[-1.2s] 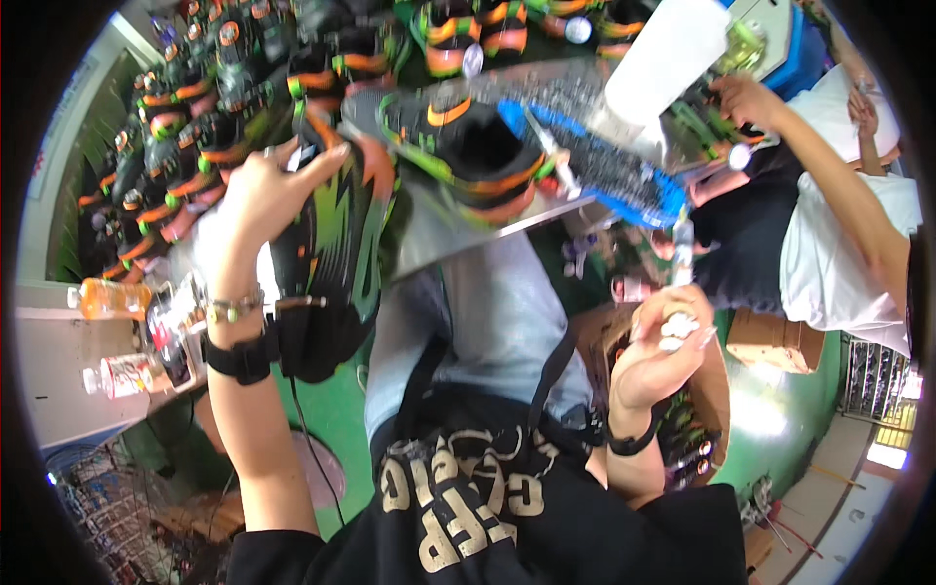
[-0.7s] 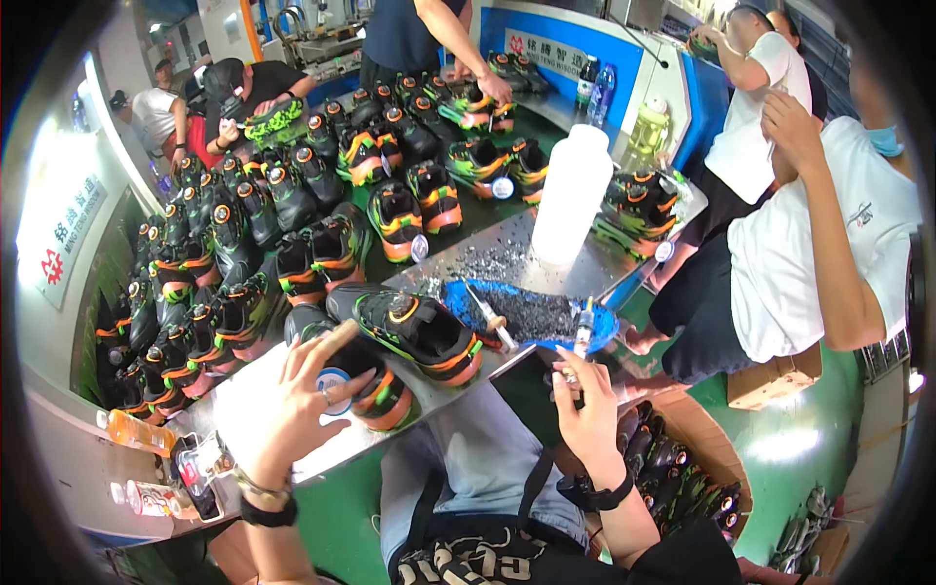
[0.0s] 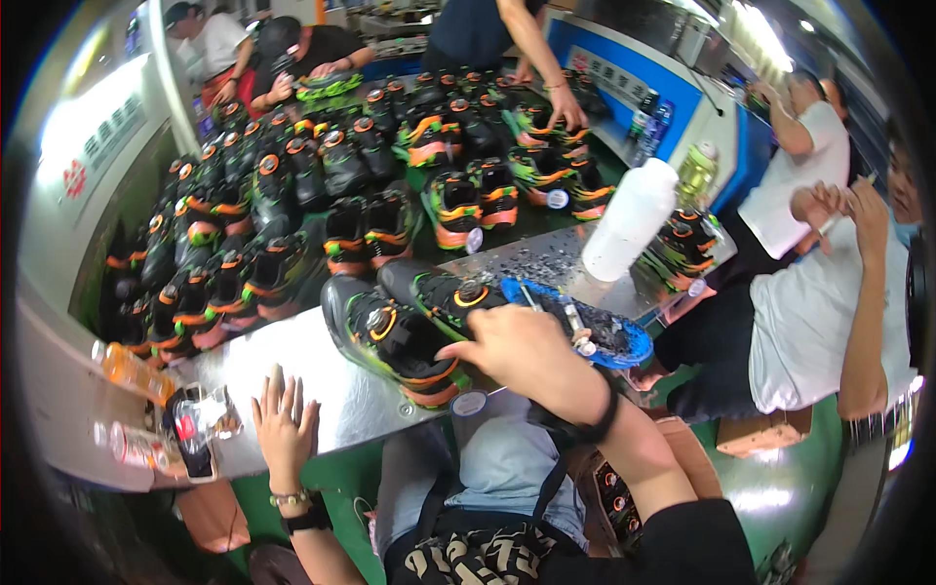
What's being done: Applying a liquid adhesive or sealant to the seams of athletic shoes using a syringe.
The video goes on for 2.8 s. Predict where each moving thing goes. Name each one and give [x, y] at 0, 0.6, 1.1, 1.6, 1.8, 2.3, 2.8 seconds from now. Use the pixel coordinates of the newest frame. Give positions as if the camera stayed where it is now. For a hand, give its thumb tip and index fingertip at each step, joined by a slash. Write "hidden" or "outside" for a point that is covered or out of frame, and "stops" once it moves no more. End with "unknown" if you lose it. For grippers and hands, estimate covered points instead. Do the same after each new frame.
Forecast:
black, green and orange sneaker: [388, 342] [383, 337] [398, 152] [662, 116] [667, 141] [620, 173] [632, 152]
black, green and orange sneaker: [443, 298] [425, 286] [535, 159] [705, 126] [703, 150] [651, 171] [665, 168]
left hand: [309, 408]/[291, 376] [307, 400]/[295, 376] [305, 405]/[297, 386] [299, 407]/[291, 384] [300, 408]/[294, 389] [300, 405]/[292, 385] [283, 400]/[276, 377]
right hand: [449, 352]/[484, 332] [435, 344]/[431, 292] [517, 116]/[474, 89] [697, 114]/[685, 97] [695, 141]/[692, 125] [650, 159]/[650, 140] [697, 128]/[698, 123]

